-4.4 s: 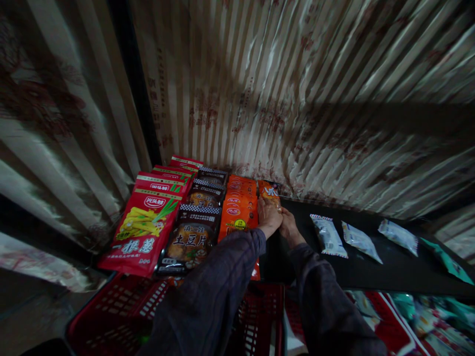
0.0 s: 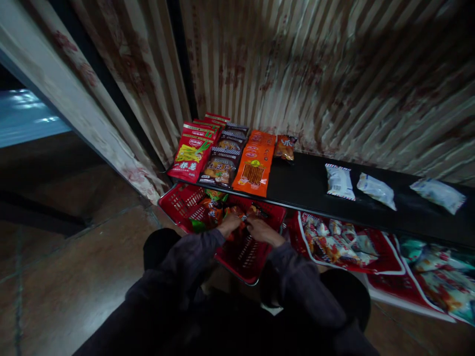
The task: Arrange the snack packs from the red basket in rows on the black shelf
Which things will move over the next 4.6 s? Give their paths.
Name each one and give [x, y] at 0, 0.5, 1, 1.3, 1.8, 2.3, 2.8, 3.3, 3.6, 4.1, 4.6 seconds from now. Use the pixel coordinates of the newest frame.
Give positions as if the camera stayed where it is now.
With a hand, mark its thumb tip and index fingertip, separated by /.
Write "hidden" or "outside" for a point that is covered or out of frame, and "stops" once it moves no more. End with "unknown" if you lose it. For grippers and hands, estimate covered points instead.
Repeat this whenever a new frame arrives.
small orange snack pack with black edges: [237, 217] [242, 212] [238, 229] [249, 235] [262, 219] [263, 213] [268, 218] [273, 197] [271, 194] [273, 195] [269, 198]
left hand: [240, 219]/[244, 215] [245, 202]/[243, 201] [236, 208]/[234, 207] [247, 213]/[241, 215] [242, 222]/[246, 215] [252, 210]/[249, 203] [269, 192]/[265, 197] [272, 173]/[268, 175] [272, 171]/[267, 174] [273, 167]/[267, 172] [272, 163]/[265, 171]
right hand: [246, 229]/[242, 230] [238, 213]/[239, 210] [248, 218]/[248, 215] [258, 217]/[254, 216] [280, 214]/[278, 212] [286, 218]/[286, 216] [281, 217]/[273, 211] [279, 199]/[272, 191] [276, 194]/[269, 188] [278, 188]/[267, 183] [273, 188]/[263, 188]

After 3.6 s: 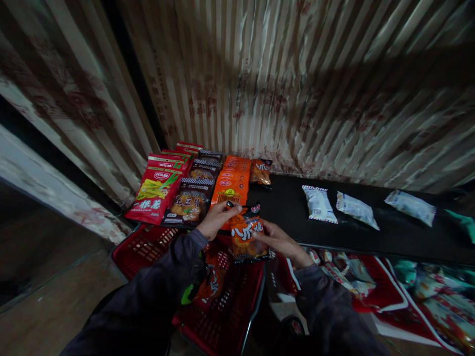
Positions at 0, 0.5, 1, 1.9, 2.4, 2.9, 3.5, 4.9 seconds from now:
small orange snack pack with black edges: [247, 233] [248, 237] [244, 242] [257, 227] [258, 230] [266, 222] [268, 218] [256, 212]
left hand: [244, 208]/[241, 209] [243, 205]/[240, 208] [241, 201]/[237, 207] [259, 227]/[256, 216] [260, 231]/[256, 219] [261, 240]/[259, 228] [255, 233]/[255, 228] [259, 230]/[251, 203]
right hand: [252, 235]/[246, 224] [252, 229]/[242, 221] [246, 230]/[237, 227] [262, 217]/[258, 215] [274, 208]/[268, 211] [284, 203]/[283, 210] [286, 202]/[279, 204] [270, 208]/[266, 200]

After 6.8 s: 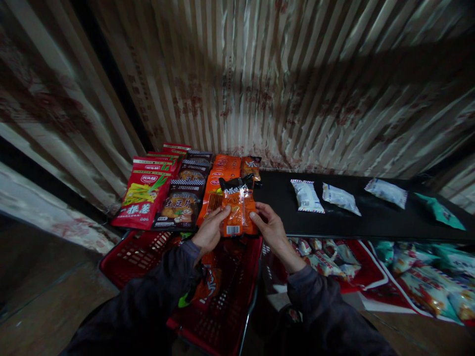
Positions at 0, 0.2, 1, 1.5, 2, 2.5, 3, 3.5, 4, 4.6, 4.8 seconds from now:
small orange snack pack with black edges: [239, 207] [238, 208] [245, 205] [249, 205] [253, 205] [251, 203] [252, 209] [257, 195] [254, 180] stops
left hand: [233, 205]/[235, 206] [234, 206]/[235, 206] [234, 209]/[236, 194] [235, 209]/[238, 195] [238, 214]/[242, 198] [243, 221]/[242, 198] [242, 229]/[246, 209] [252, 211]/[253, 194] [253, 193]/[253, 182] [253, 194]/[250, 184] [254, 197]/[249, 183]
right hand: [250, 213]/[251, 206] [252, 213]/[253, 201] [259, 212]/[252, 199] [246, 223]/[251, 196] [258, 213]/[255, 203] [257, 210]/[255, 203] [254, 216]/[251, 210] [260, 200]/[259, 195] [258, 184]/[257, 179] [255, 187]/[257, 181] [256, 187]/[260, 180]

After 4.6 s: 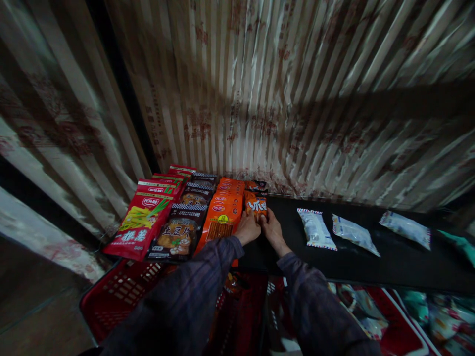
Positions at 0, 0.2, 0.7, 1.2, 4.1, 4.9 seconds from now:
left hand: [258, 223]/[255, 211] [259, 227]/[254, 210] [261, 229]/[259, 209] [263, 229]/[262, 208] [267, 209]/[264, 194] [268, 207]/[260, 191]
right hand: [261, 215]/[262, 207] [262, 215]/[266, 206] [260, 209]/[265, 200] [268, 204]/[269, 200] [261, 180]/[259, 183] [271, 180]/[268, 181]

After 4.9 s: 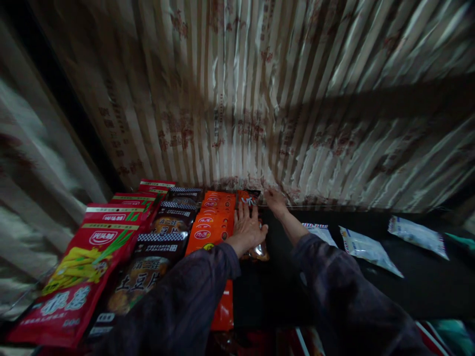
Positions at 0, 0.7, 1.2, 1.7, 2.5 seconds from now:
left hand: [266, 227]/[254, 206] [262, 257]/[255, 230] [257, 261]/[255, 231] [259, 263]/[256, 233] [267, 286]/[269, 261]
right hand: [265, 191]/[261, 192] [259, 217]/[260, 210] [258, 208]/[257, 208] [259, 208]/[257, 212] [273, 238]/[267, 231]

